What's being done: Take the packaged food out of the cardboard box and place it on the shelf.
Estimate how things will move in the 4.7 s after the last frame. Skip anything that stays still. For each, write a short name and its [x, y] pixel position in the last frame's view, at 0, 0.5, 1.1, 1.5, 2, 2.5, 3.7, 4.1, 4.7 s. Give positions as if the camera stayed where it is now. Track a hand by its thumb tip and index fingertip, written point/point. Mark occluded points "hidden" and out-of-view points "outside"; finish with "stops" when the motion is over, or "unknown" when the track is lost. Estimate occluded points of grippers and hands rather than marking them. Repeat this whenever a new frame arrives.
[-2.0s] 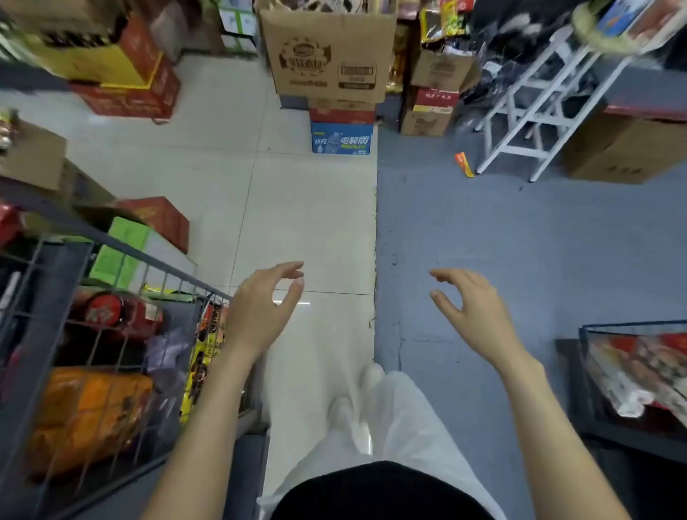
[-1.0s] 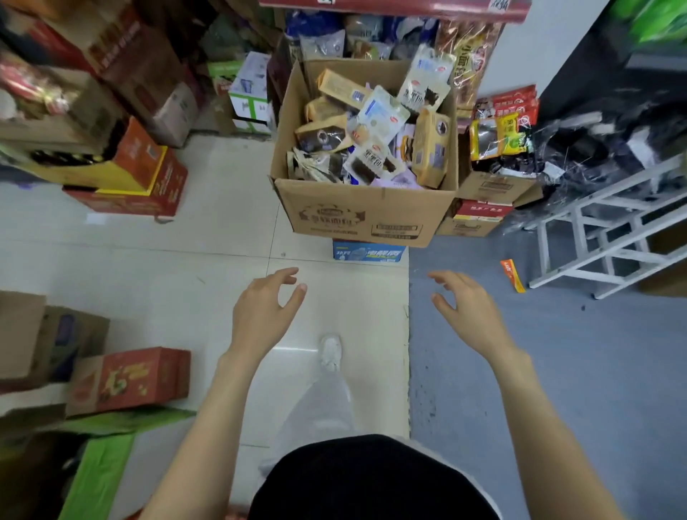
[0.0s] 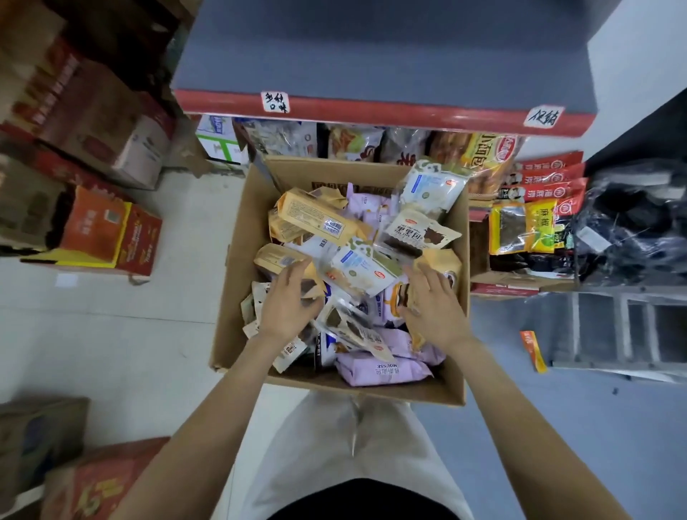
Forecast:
yellow chocolate bread pack: [320, 217] [320, 217] [307, 191] [323, 161] [390, 153] outside hidden hidden hidden
yellow chocolate bread pack: [284, 266] [284, 266] [302, 275] [308, 252] [277, 166] outside hidden outside hidden
left hand: [321, 295]/[307, 260] [295, 236]/[284, 206] [286, 279]/[308, 245] [294, 263]/[294, 231] [272, 139]/[266, 123] outside unknown
right hand: [402, 308]/[407, 267] [357, 243]/[359, 218] [325, 216]/[310, 169] [337, 200]/[336, 130] [386, 177]/[413, 133] outside unknown

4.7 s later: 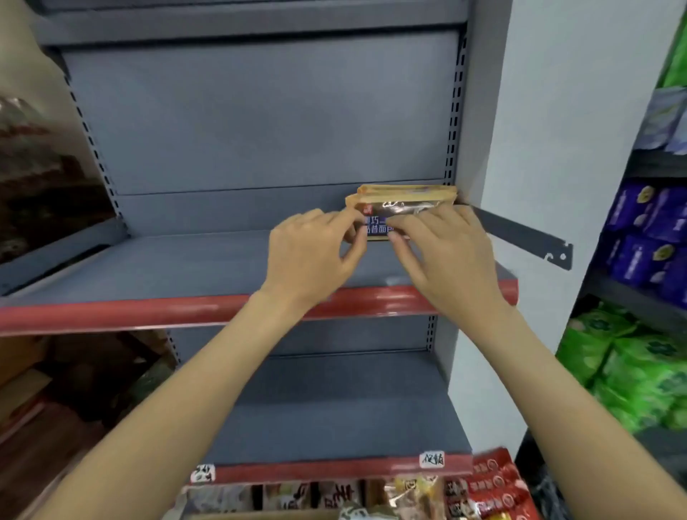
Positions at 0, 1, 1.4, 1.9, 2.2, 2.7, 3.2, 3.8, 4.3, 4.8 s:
yellow chocolate bread pack: outside outside outside outside outside outside outside outside [264, 318] [390, 215]
yellow chocolate bread pack: outside outside outside outside outside outside outside outside [439, 414] [514, 222]
left hand: [361, 225]/[358, 225] outside outside outside outside outside outside outside [259, 381]/[229, 287] [386, 224]/[402, 184]
right hand: [397, 224]/[395, 220] outside outside outside outside outside outside outside [424, 416]/[446, 348] [524, 182]/[536, 173]

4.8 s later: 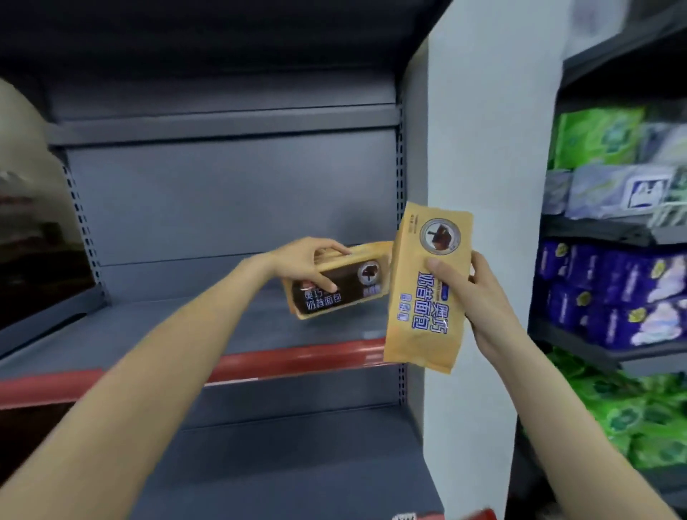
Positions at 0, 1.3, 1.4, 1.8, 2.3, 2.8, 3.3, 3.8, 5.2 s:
yellow chocolate bread pack: [341, 281] [324, 292] stops
yellow chocolate bread pack: [428, 287] [376, 297] [377, 296] [388, 296] stops
white and blue bread pouch: outside outside outside outside outside outside outside outside [245, 270]
white and blue bread pouch: outside outside outside outside outside outside outside [257, 519] [293, 264]
left hand: [336, 289]/[350, 254] [349, 296]/[339, 270] [339, 293]/[334, 276] outside outside outside outside [106, 502]/[109, 496] [204, 240]/[206, 245]
right hand: [429, 257]/[444, 247] [395, 295]/[378, 280] [393, 300]/[381, 288] outside outside outside outside [254, 482]/[254, 487] [299, 249]/[291, 219]

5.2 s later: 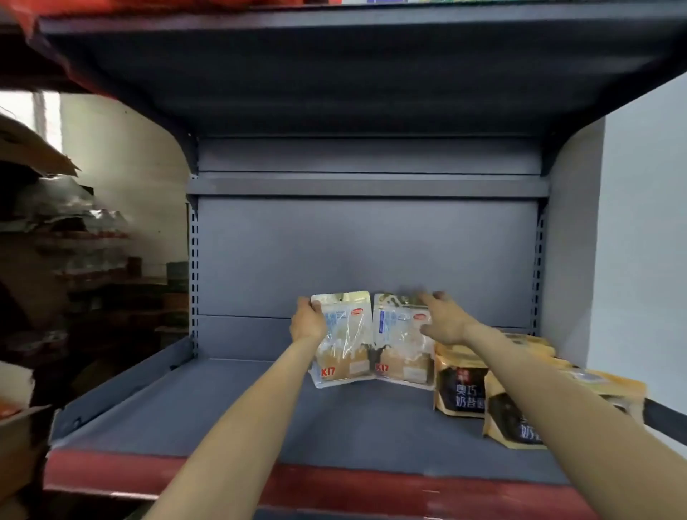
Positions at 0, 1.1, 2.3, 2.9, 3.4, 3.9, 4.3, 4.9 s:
white and blue bread pouch: [342, 338] [342, 301] [342, 301] [342, 301] [342, 301] [342, 301] [342, 301] hidden
white and blue bread pouch: [404, 340] [400, 308] [400, 308] [400, 308] [400, 308] [400, 308] [400, 308] hidden
cream pouch with dark cake: outside outside outside outside [416, 384] [412, 357] [413, 370] hidden
cream pouch with dark cake: hidden hidden hidden outside [269, 396] [342, 357] [341, 364] hidden
left hand: [315, 301]/[313, 306] outside unknown
right hand: [423, 325]/[412, 288] outside outside outside [452, 319]/[458, 323] [434, 323]/[431, 319] [424, 349]/[430, 320] outside

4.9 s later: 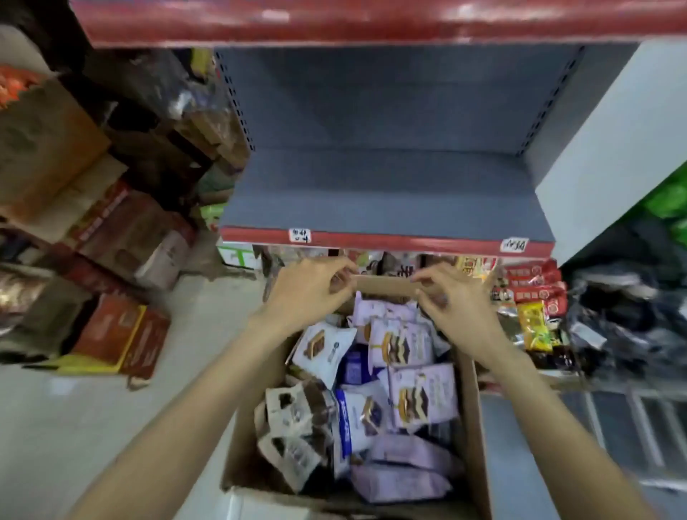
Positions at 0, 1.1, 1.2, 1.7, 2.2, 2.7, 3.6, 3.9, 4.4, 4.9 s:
cream pouch with dark cake: [297, 410] [285, 399] [283, 395] [306, 348] [353, 293] outside outside outside stops
cream pouch with dark cake: [292, 457] [288, 454] [288, 452] [261, 403] [249, 310] outside outside outside stops
left hand: [356, 277]/[359, 267] [251, 451]/[270, 431] [256, 455]/[269, 441] [259, 384]/[257, 388] [236, 260]/[235, 266] outside outside outside [255, 361]/[262, 344] [275, 431]/[262, 400]
right hand: [418, 287]/[412, 279] [287, 437]/[283, 407] [288, 421]/[283, 406] [340, 349]/[350, 343] [393, 249]/[405, 259] outside outside [441, 25]/outside [334, 325]/[327, 320] [309, 397]/[300, 386]

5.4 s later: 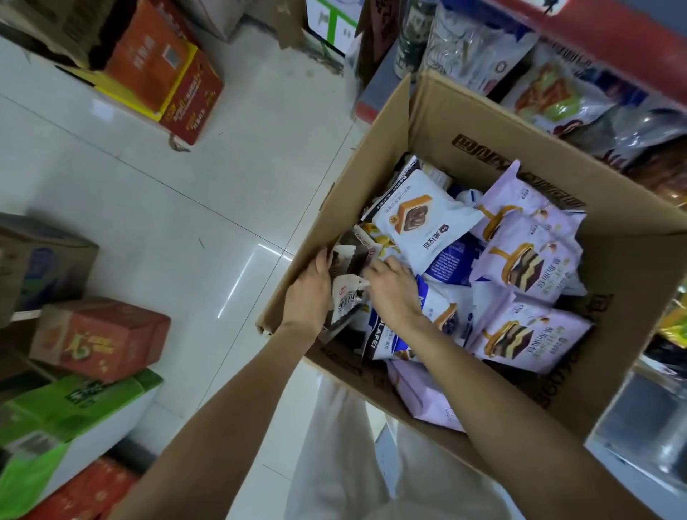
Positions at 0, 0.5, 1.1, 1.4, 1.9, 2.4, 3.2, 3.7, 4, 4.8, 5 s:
cream pouch with dark cake: [348, 300] [431, 305] hidden hidden hidden hidden hidden hidden hidden hidden hidden
cream pouch with dark cake: [342, 261] [364, 249] hidden hidden hidden hidden hidden hidden hidden hidden hidden
left hand: [318, 279]/[318, 246] [339, 237]/[344, 239] unknown
right hand: [377, 286]/[370, 277] [465, 275]/[465, 281] unknown

